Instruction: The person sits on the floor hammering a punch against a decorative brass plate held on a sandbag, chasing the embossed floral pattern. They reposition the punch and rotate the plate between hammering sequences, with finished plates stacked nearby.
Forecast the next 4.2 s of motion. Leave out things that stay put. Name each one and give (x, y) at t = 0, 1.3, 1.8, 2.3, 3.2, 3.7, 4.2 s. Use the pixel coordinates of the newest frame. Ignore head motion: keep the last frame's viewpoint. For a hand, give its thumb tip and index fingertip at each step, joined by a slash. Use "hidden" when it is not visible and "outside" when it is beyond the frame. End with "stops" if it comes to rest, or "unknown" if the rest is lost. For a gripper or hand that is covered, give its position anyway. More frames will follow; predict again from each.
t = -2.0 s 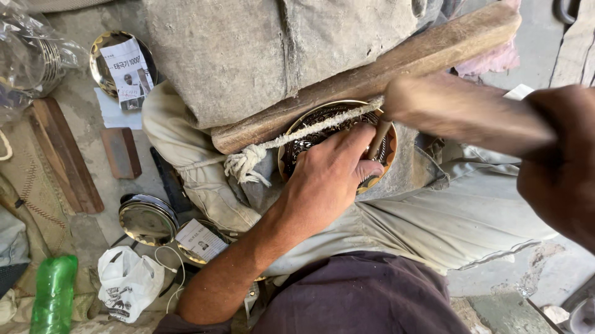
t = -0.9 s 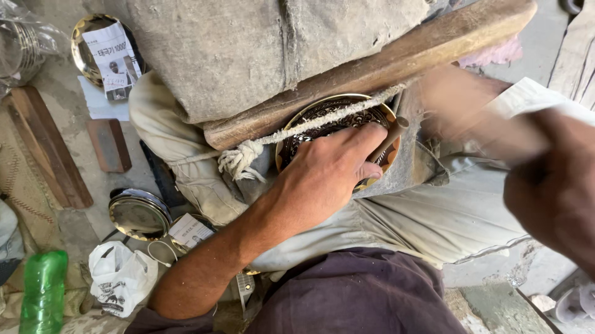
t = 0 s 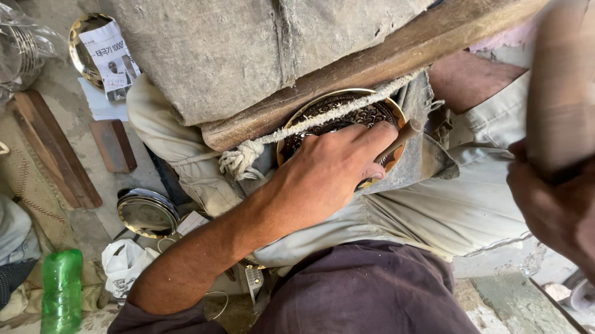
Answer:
wooden mallet stick: (562, 97) (477, 171) (541, 195) (503, 182) (459, 187) (482, 213) (419, 27)
metal punch: (396, 143) (403, 154) (406, 157) (403, 159) (401, 166) (388, 174) (264, 124)
left hand: (385, 171)/(391, 140) (370, 171)/(390, 150) (369, 167)/(391, 155) (366, 168)/(391, 153) (367, 176)/(380, 165) (355, 185)/(365, 165) (269, 148)/(253, 125)
right hand: (524, 163)/(529, 133) (503, 202)/(507, 177) (491, 201)/(502, 177) (482, 217)/(496, 204) (461, 219)/(477, 201) (451, 231)/(472, 207) (388, 97)/(418, 56)

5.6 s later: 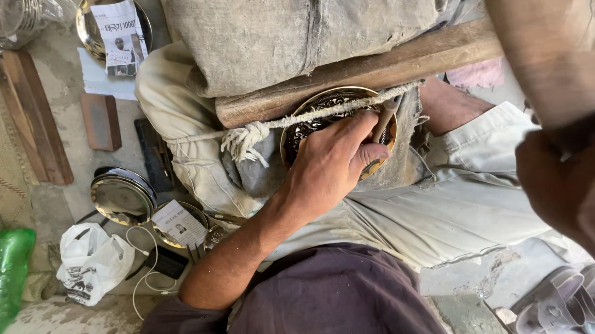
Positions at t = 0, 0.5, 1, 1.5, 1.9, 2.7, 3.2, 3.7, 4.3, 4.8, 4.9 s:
wooden mallet stick: (549, 70) (478, 106) (471, 119) (471, 128) (500, 131) (484, 155) (514, 155) (514, 180) (512, 181) (485, 183) (507, 173)
metal punch: (382, 122) (383, 126) (383, 134) (386, 138) (386, 139) (390, 147) (392, 152) (396, 153) (400, 158) stops
left hand: (390, 153)/(378, 124) (387, 157)/(378, 132) (385, 161)/(375, 139) (381, 167)/(384, 136) (381, 166)/(381, 143) (377, 175)/(380, 150) (373, 170)/(380, 152) (374, 173)/(381, 155) (373, 167)/(386, 159) (370, 162)/(377, 161) (370, 162)/(376, 161)
right hand: (536, 128)/(526, 106) (528, 137)/(515, 104) (518, 158)/(511, 126) (512, 166)/(508, 134) (505, 174)/(504, 142) (497, 193)/(498, 161) (495, 201)/(497, 169) (484, 205)/(487, 184) (462, 223)/(478, 202) (458, 215)/(488, 183) (463, 217)/(491, 187)

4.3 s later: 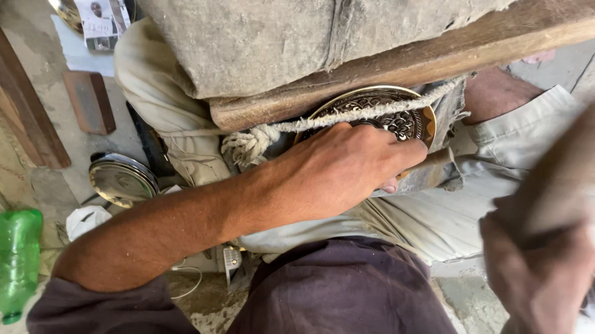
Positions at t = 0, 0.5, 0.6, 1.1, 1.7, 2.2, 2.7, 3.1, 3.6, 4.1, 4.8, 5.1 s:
wooden mallet stick: (558, 186) (526, 188) (554, 178) (521, 195) (477, 193) (471, 207) (590, 222) outside (573, 214) outside (576, 120) (514, 133)
metal punch: (430, 160) (431, 157) (432, 159) (430, 163) (424, 169) (422, 180) (428, 135) (456, 141) (467, 189) (459, 161) (430, 138) (420, 137)
left hand: (396, 168)/(412, 159) (393, 160)/(401, 159) (392, 161)/(399, 159) (389, 166)/(402, 157) (389, 170)/(397, 161) (380, 174)/(401, 166) (427, 169)/(431, 131) (437, 170)/(462, 126) (437, 167)/(488, 178) (432, 170)/(463, 160) (417, 167)/(425, 134) (418, 169)/(414, 135)
right hand: (489, 227)/(512, 206) (488, 221)/(528, 188) (493, 223)/(531, 193) (478, 220)/(525, 193) (458, 227)/(493, 205) (453, 239)/(483, 220) (510, 239)/(559, 226) (543, 224)/(567, 221) (553, 224)/(553, 215) (551, 216)/(553, 198) (569, 174)/(563, 143) (572, 172)/(566, 136)

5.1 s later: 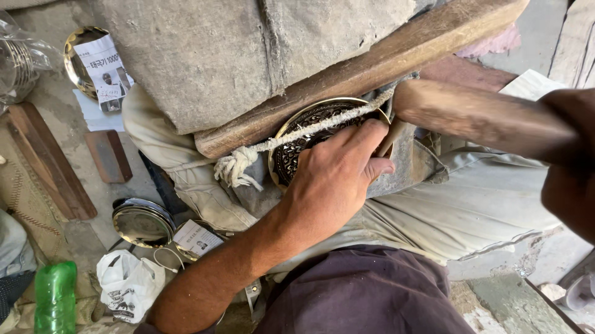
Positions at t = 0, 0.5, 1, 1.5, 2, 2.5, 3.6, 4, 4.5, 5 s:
wooden mallet stick: (488, 119) (557, 97) (526, 254) (492, 221) (486, 181) (521, 145) (515, 281) (504, 253) (481, 211) (458, 188)
metal punch: (390, 137) (398, 148) (424, 210) (424, 194) (415, 173) (388, 150) (412, 221) (412, 204) (410, 186) (403, 167)
left hand: (395, 166)/(384, 136) (392, 168)/(396, 146) (391, 182)/(435, 195) (394, 180)/(430, 180) (387, 173)/(404, 168) (374, 172)/(374, 159) (388, 202)/(406, 207) (393, 196)/(403, 193) (386, 182)/(398, 177) (373, 178)/(381, 168)
right hand: (552, 146)/(537, 113) (551, 180)/(547, 149) (501, 247)/(525, 241) (490, 245)/(511, 231) (505, 221)/(516, 195) (510, 196)/(513, 171) (462, 257)/(499, 256) (465, 247)/(487, 238) (465, 241)/(482, 231) (460, 224)/(480, 201)

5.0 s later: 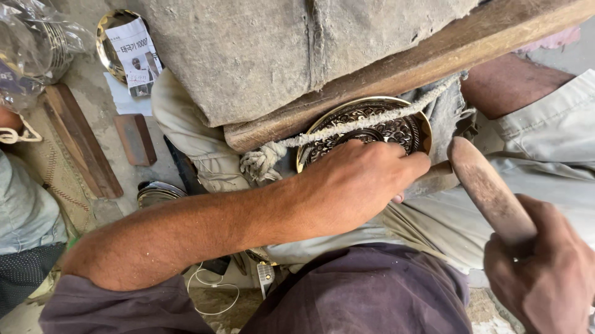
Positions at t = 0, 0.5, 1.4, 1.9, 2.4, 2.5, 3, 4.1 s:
wooden mallet stick: (493, 195) (542, 175) outside outside outside outside outside (529, 110)
metal punch: (435, 170) (416, 167) (286, 134) (451, 131) (480, 178) (488, 182) (484, 167) (418, 132)
left hand: (402, 179)/(411, 169) (390, 179)/(394, 166) (295, 155)/(275, 130) (452, 161)/(463, 115) (451, 164)/(486, 167) (449, 172)/(493, 173) (442, 163)/(484, 162) (422, 158)/(416, 128)
right hand: (491, 233)/(516, 210) (497, 221)/(516, 195) (423, 87)/(476, 36) (533, 193)/(574, 163) outside outside outside outside

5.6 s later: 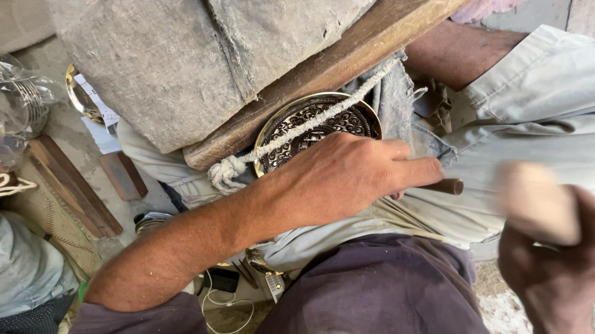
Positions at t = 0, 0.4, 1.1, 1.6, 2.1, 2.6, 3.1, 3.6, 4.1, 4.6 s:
wooden mallet stick: (539, 204) (567, 177) (493, 130) (538, 77) (542, 254) (486, 229) (526, 227) (480, 182) (524, 155) (460, 142)
metal punch: (439, 186) (435, 164) (403, 143) (369, 145) (424, 225) (429, 215) (419, 193) (413, 181) (394, 159) (372, 154)
left hand: (400, 170)/(446, 166) (394, 164)/(428, 160) (375, 160)/(393, 142) (377, 170)/(364, 152) (397, 197)/(425, 206) (396, 194)/(411, 195) (387, 175)/(412, 180) (374, 170)/(406, 171) (369, 171)/(382, 159) (348, 173)/(357, 160)
right hand: (519, 218)/(538, 202) (510, 187)/(533, 165) (500, 147)/(524, 118) (502, 143)/(529, 114) (484, 224)/(520, 220) (484, 231)/(513, 225) (485, 224)/(496, 211) (479, 205)/(500, 186) (483, 184)/(485, 171) (500, 163)/(497, 145)

